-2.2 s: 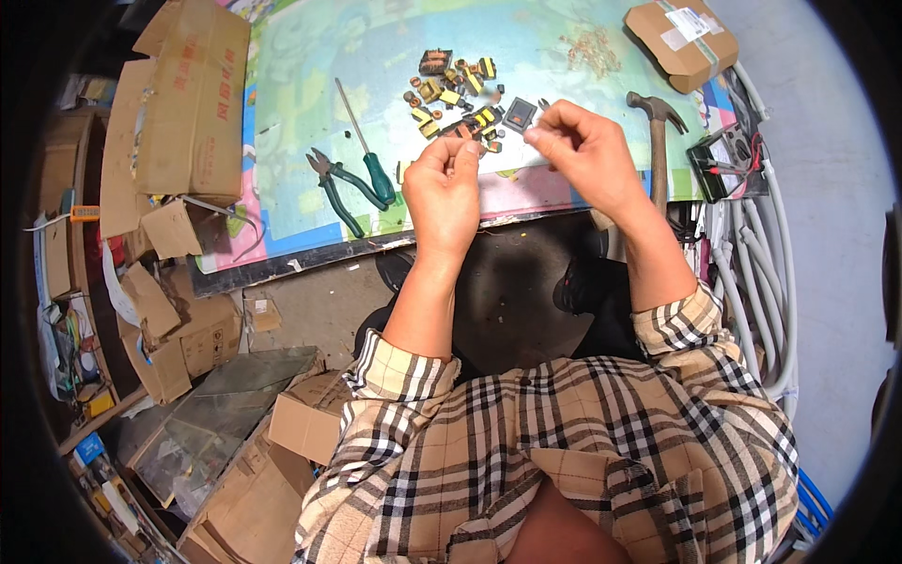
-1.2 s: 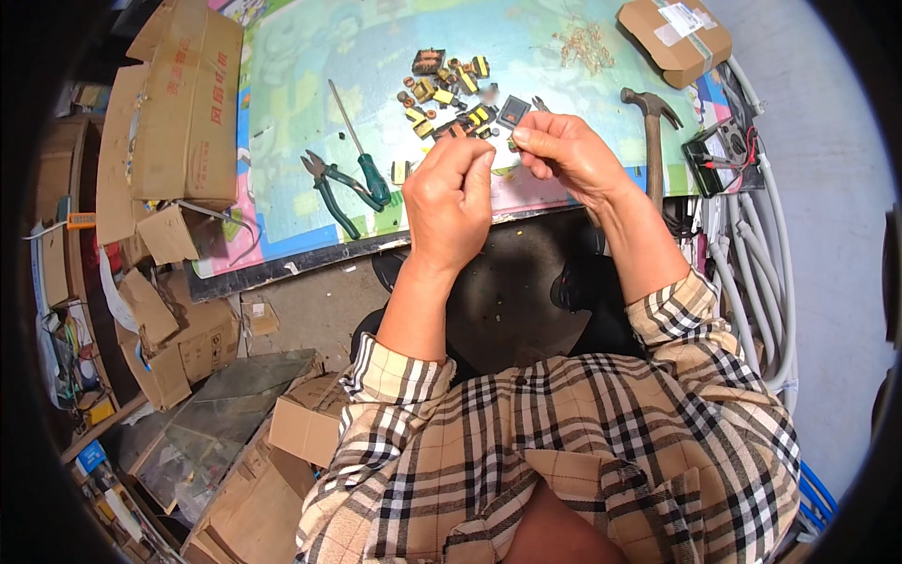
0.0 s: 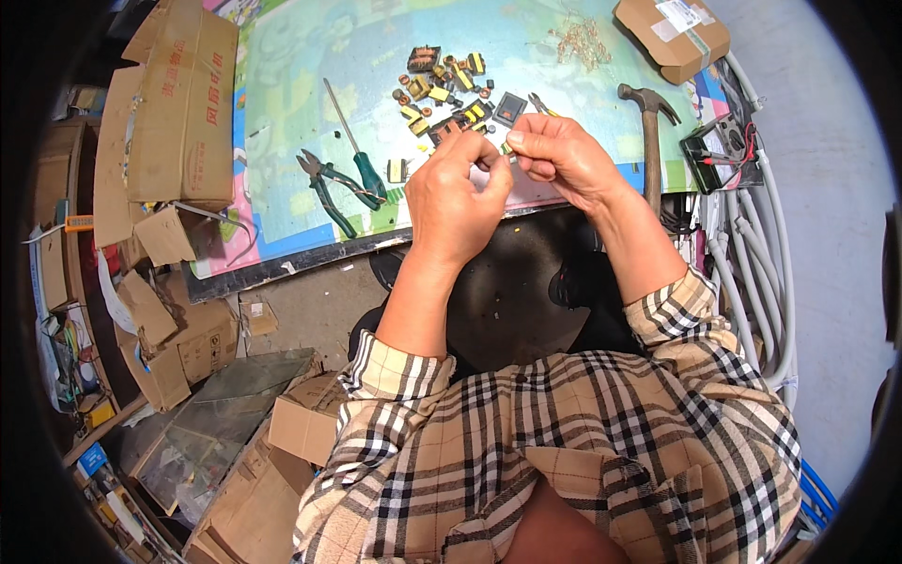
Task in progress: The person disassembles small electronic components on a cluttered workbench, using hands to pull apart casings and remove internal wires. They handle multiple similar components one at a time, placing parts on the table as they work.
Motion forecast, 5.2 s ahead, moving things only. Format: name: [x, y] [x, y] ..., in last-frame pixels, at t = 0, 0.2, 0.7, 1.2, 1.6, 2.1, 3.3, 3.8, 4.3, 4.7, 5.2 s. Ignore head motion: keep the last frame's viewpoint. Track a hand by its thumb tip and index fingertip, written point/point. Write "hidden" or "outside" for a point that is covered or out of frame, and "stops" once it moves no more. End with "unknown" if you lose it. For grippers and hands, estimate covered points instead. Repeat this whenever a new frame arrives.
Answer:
small green ring core: [507, 148] [502, 150] [488, 155] [492, 152] [496, 166] [497, 136] [518, 142] [514, 149] [498, 148] [492, 162] [501, 160]
thin copper wire: [500, 157] [494, 157] [484, 155] [486, 154] [482, 158] [480, 160] [503, 156] [499, 150] [472, 151] [484, 163] [490, 160]
left hand: [498, 158]/[488, 165] [490, 158]/[486, 156] [478, 151]/[481, 149] [478, 152]/[477, 142] [464, 148]/[465, 142] [462, 146]/[459, 142] [470, 170]/[486, 161] [476, 157]/[480, 145] [444, 149]/[453, 153] [480, 159]/[489, 175] [484, 162]/[484, 163]
right hand: [512, 135]/[514, 146] [504, 140]/[508, 152] [497, 153]/[498, 159] [502, 150]/[497, 153] [502, 163]/[496, 161] [507, 141]/[511, 129] [515, 134]/[525, 146] [514, 145]/[524, 156] [506, 152]/[510, 144] [503, 160]/[504, 150] [505, 157]/[508, 162]

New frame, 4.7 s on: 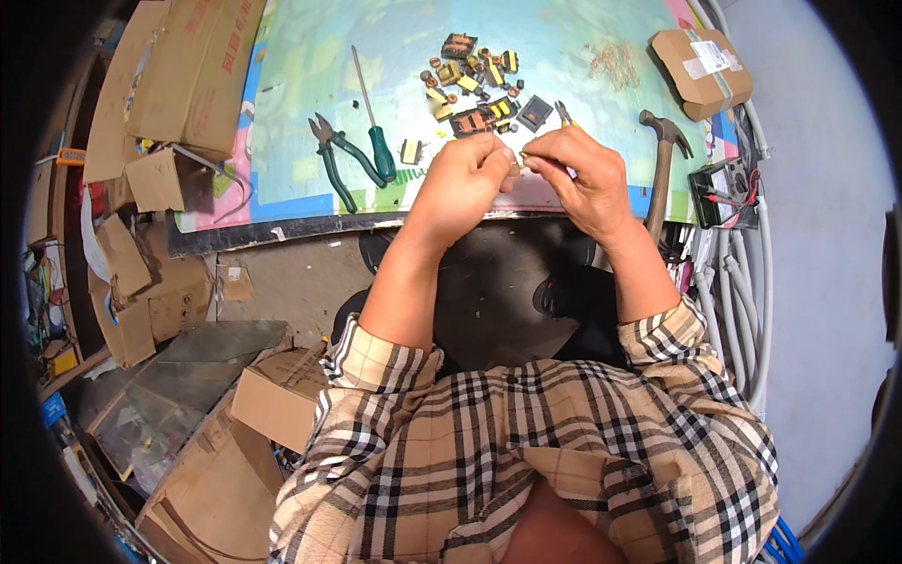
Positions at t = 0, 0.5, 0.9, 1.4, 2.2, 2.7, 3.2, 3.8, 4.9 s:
small green ring core: [523, 158] [530, 158] [531, 147] [530, 141] [532, 154] [516, 159] [523, 157] [531, 156] [516, 175]
thin copper wire: [513, 158] [518, 156] [522, 153] [515, 142] [518, 156] [495, 151] [512, 153] [498, 141] [505, 161]
left hand: [509, 153]/[513, 170] [512, 157]/[512, 157] [515, 157]/[515, 156] [506, 149]/[503, 146] [511, 147]/[518, 162] [501, 150]/[505, 152] stops
right hand: [533, 158]/[537, 148] [534, 156]/[535, 161] [543, 138]/[537, 138] [527, 155]/[533, 145] [534, 163]/[531, 140] [531, 170]/[521, 158] [531, 163]/[526, 164] [538, 157]/[532, 164] [520, 176]/[525, 185]

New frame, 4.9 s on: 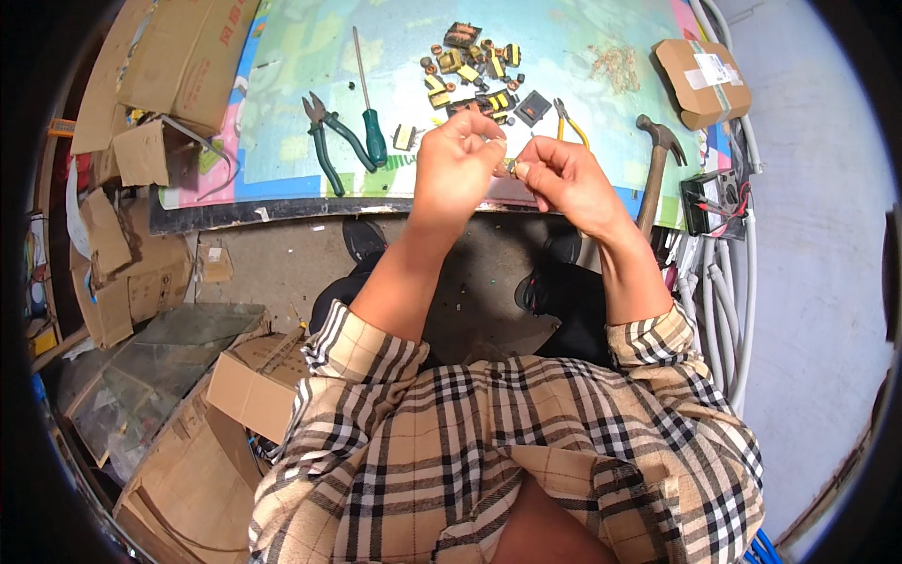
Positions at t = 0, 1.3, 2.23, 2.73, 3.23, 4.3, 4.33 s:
small green ring core: [513, 168] [517, 161] [533, 148] [516, 162] stops
thin copper wire: [503, 152] [495, 146] [490, 144] [449, 154] [448, 162] [460, 159] [460, 158]
left hand: [504, 144]/[501, 138] [479, 134]/[481, 138] [469, 130]/[477, 131] [422, 117]/[431, 118] [488, 147]/[492, 140] [494, 134]/[493, 134] [493, 132]/[493, 133]
right hand: [517, 169]/[521, 178] [522, 162]/[524, 170] [535, 145]/[535, 155] [521, 164]/[523, 170] [526, 162]/[528, 161] [527, 157]/[529, 166] [523, 162]/[526, 172]

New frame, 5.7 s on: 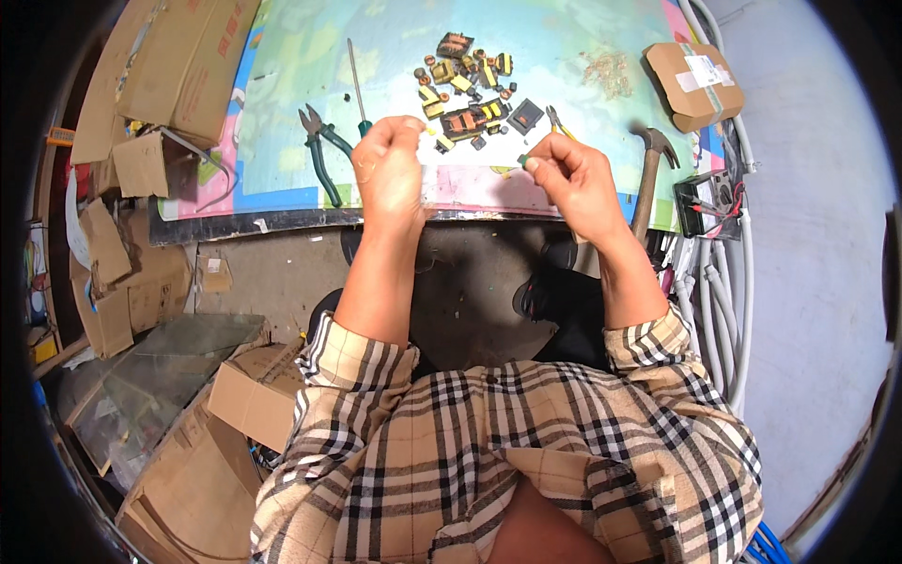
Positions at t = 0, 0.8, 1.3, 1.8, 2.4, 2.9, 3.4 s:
thin copper wire: [420, 176] [444, 183] [525, 194] [538, 196] [536, 202] [532, 204] [511, 200]
left hand: [411, 119]/[420, 124] [371, 91]/[382, 90] [324, 97]/[330, 99] [300, 107]/[304, 106] [497, 148]/[492, 134] [539, 187]/[542, 177] [503, 124]/[515, 135]
right hand: [533, 168]/[535, 172] [471, 187]/[470, 169] [516, 162]/[521, 183] [525, 151]/[528, 178] [558, 95]/[549, 114] [542, 98]/[524, 120] [531, 99]/[497, 100]

